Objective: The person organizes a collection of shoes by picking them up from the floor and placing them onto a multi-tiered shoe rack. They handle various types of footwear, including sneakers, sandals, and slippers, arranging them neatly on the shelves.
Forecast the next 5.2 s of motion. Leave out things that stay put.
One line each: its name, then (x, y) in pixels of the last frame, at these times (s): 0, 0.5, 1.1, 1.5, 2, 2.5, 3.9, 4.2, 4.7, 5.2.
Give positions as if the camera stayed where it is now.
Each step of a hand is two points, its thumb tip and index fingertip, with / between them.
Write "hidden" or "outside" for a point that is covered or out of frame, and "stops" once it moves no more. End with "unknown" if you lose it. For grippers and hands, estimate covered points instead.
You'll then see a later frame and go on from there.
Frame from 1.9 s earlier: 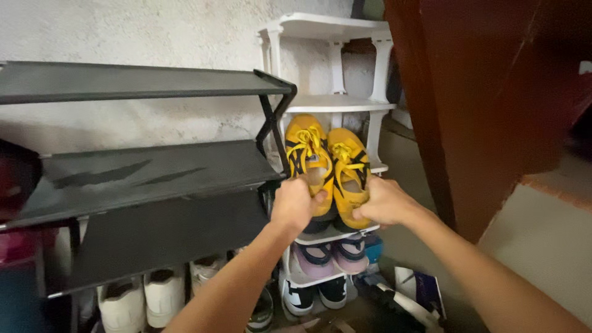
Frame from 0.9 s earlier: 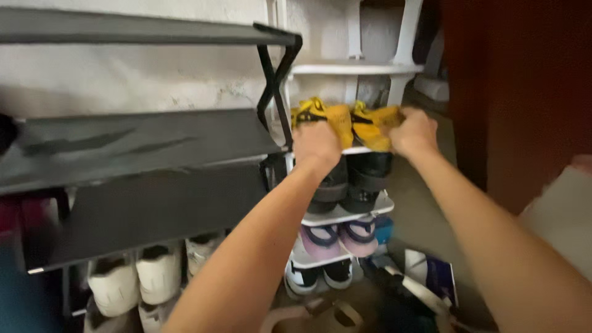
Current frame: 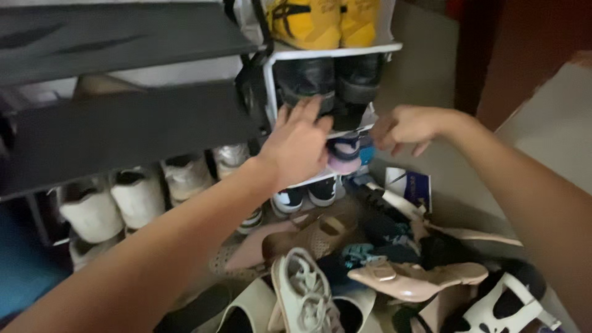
white sneaker with brown heel patch: (305, 294) (305, 294) (265, 289) (266, 268) (274, 271) (297, 246) (291, 255) (295, 248) (339, 204) hidden
white sneaker with brown heel patch: hidden outside outside outside outside outside (270, 285) (272, 278) (306, 237) (354, 104)
left hand: (321, 154)/(324, 118) (183, 261)/(188, 249) outside/(223, 325) outside outside (227, 306)/(224, 301) (262, 262)/(259, 272) (262, 253)/(260, 268) (253, 194)/(260, 226) (245, 48)/(253, 96)
right hand: (378, 149)/(373, 139) (312, 241)/(293, 223) (280, 208)/(274, 200) (296, 194)/(292, 179) (308, 197)/(303, 182) (339, 182)/(350, 171) (325, 295)/(304, 267) (322, 304)/(307, 272) (357, 272)/(331, 212) (457, 170)/(428, 53)

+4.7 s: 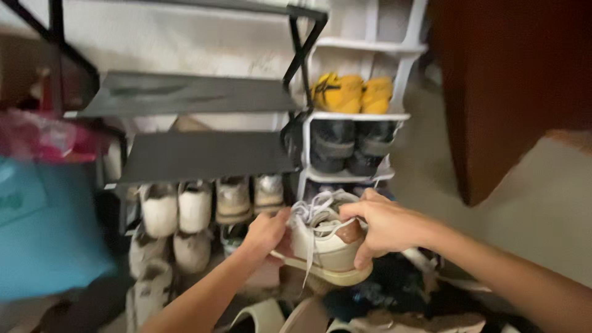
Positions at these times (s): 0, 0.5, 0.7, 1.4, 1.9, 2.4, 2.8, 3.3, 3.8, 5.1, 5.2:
white sneaker with brown heel patch: (346, 202) (400, 110) (464, 88) (415, 52) (409, 54) (402, 75) (391, 79) (384, 80) (387, 79) hidden hidden
white sneaker with brown heel patch: (324, 242) (361, 152) (385, 92) (361, 91) (355, 86) (351, 68) (343, 76) (340, 76) (340, 76) hidden hidden
left hand: (288, 210)/(289, 236) (303, 116)/(302, 142) (334, 65)/(325, 74) (337, 114)/(337, 71) (351, 121)/(335, 72) (373, 112)/(352, 53) (351, 112)/(343, 54) (347, 98)/(354, 69) (342, 111)/(350, 69) (180, 256)/(178, 253) (167, 270)/(157, 274)
right hand: (359, 271)/(344, 227) (411, 191)/(404, 129) (425, 130)/(439, 73) (379, 137)/(397, 78) (375, 127)/(396, 81) (372, 92)/(387, 61) (391, 94)/(397, 48) (397, 90)/(388, 62) (383, 109)/(398, 87) (267, 267)/(264, 249) (261, 279)/(260, 260)

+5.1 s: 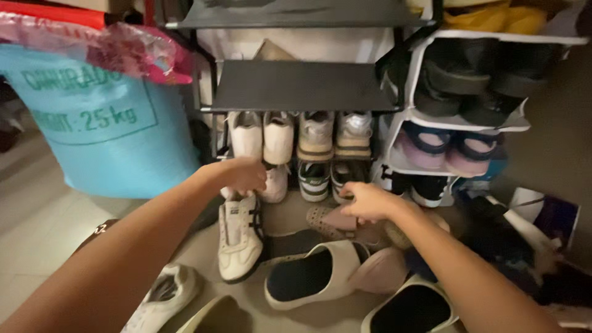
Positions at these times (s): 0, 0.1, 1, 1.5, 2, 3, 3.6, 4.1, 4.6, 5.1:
white laceless sneaker with black stripes: (240, 236) (240, 236) (246, 238) (275, 217) (349, 216) (356, 223) (320, 226) stops
white laceless sneaker with black stripes: hidden hidden hidden hidden hidden outside outside outside (393, 237) (355, 272)
white sneaker with beige stripes: (165, 298) (165, 298) (165, 298) (165, 298) (165, 298) (165, 298) (165, 298) (189, 293) (302, 199) (357, 194)
left hand: (262, 188)/(260, 185) (250, 199)/(241, 201) (234, 212)/(237, 208) (277, 175)/(266, 173) (342, 208)/(333, 215) (331, 218)/(339, 214) (238, 236)/(228, 230) (206, 267)/(198, 262) (335, 176)/(339, 166) (275, 179)/(282, 171)
right hand: (344, 213)/(342, 195) (337, 224)/(336, 206) (403, 252)/(393, 242) (441, 247)/(435, 236) (431, 241)/(428, 225) (408, 249)/(403, 226) (298, 327)/(287, 305) (268, 318)/(268, 303) (443, 207)/(447, 202) (342, 264)/(325, 244)

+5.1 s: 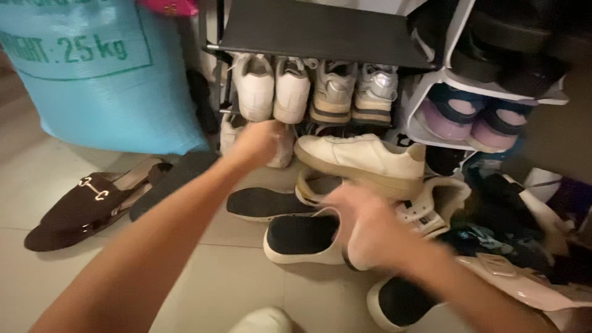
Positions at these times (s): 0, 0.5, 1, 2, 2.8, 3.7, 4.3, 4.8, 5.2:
white sneaker with beige stripes: (262, 322) (284, 246) (307, 167) (326, 157) (324, 157) stops
dark brown flat sandal: (176, 183) (184, 173) (183, 181) (218, 211) (216, 203) stops
dark brown flat sandal: (86, 325) (86, 325) (86, 325) (86, 325) (162, 244) (217, 168) stops
pair of brown mules with gold buckles: (91, 205) (91, 205) (91, 205) (91, 205) (91, 205) (91, 205) (88, 204) (145, 221) (173, 215)
left hand: (276, 135)/(283, 128) (172, 191)/(177, 169) (163, 202)/(169, 174) (204, 187)/(215, 181) (184, 203)/(194, 200) (163, 170)/(157, 161) (119, 219)/(80, 185) (147, 208)/(127, 218) (225, 177)/(217, 172)
right hand: (348, 227)/(331, 204) (270, 330)/(260, 317) (360, 196)/(353, 139) (372, 192)/(373, 145) (366, 193)/(368, 146) (363, 194)/(363, 149) (361, 198)/(363, 151) (361, 198)/(359, 149) (385, 160)/(387, 125)

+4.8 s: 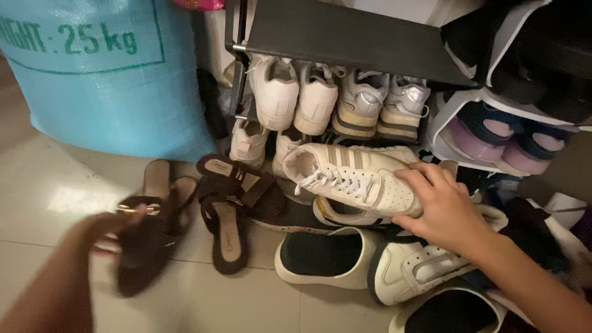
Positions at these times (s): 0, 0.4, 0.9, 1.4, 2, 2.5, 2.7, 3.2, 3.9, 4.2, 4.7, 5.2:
white sneaker with beige stripes: (400, 154) (400, 154) (400, 154) (400, 154) (387, 180) (393, 166) (447, 140) (524, 113) (439, 135) (428, 137) (436, 106) (494, 134)
white sneaker with beige stripes: (353, 179) (353, 178) (344, 175) (344, 180) (328, 175) (299, 145) (306, 107) (312, 43) (332, 53) (331, 52) (336, 53) (381, 54)
pair of brown mules with gold buckles: (151, 231) (188, 235) (162, 176) stops
left hand: (153, 216)/(130, 224) (241, 187)/(231, 181) (408, 196)/(398, 148) (409, 230)/(419, 171) (375, 183)/(384, 135) (312, 101)/(289, 74) (285, 23)/(252, 39) (245, 14)/(255, 59) (297, 60)/(293, 102) (299, 62)/(295, 101) (305, 64)/(300, 94) (340, 63)/(333, 85)
right hand: (395, 224)/(395, 169) (428, 185)/(429, 146) (508, 211)/(506, 195) (463, 212)/(468, 190) (393, 193)/(441, 172) (424, 171)/(446, 144) (511, 141)/(538, 100) outside (517, 125)/(513, 70) (495, 102)/(477, 56) (543, 78)/(523, 17) outside/(585, 54)

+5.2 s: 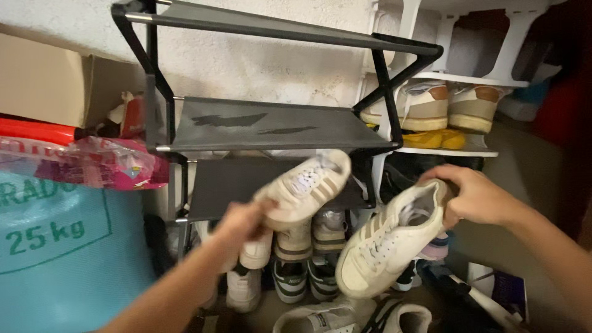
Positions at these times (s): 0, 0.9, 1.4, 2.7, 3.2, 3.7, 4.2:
white laceless sneaker with black stripes: (400, 317) (400, 317) (400, 317) (400, 317) (400, 317) outside outside
white sneaker with beige stripes: (393, 240) (401, 201) (369, 179) (346, 182) (344, 178) stops
white sneaker with beige stripes: (303, 190) (267, 177) (297, 178) (307, 174) (304, 170) stops
left hand: (274, 206)/(272, 219) (343, 180)/(313, 165) (303, 193)/(303, 168) (316, 190)/(311, 171) (316, 185)/(320, 162) (304, 307)/(292, 293) (285, 311)/(271, 311)
right hand: (444, 217)/(422, 184) (439, 217)/(463, 192) (372, 196)/(409, 185) (338, 213)/(363, 184) (337, 201)/(372, 169) (397, 300)/(404, 296) (414, 310)/(406, 299)

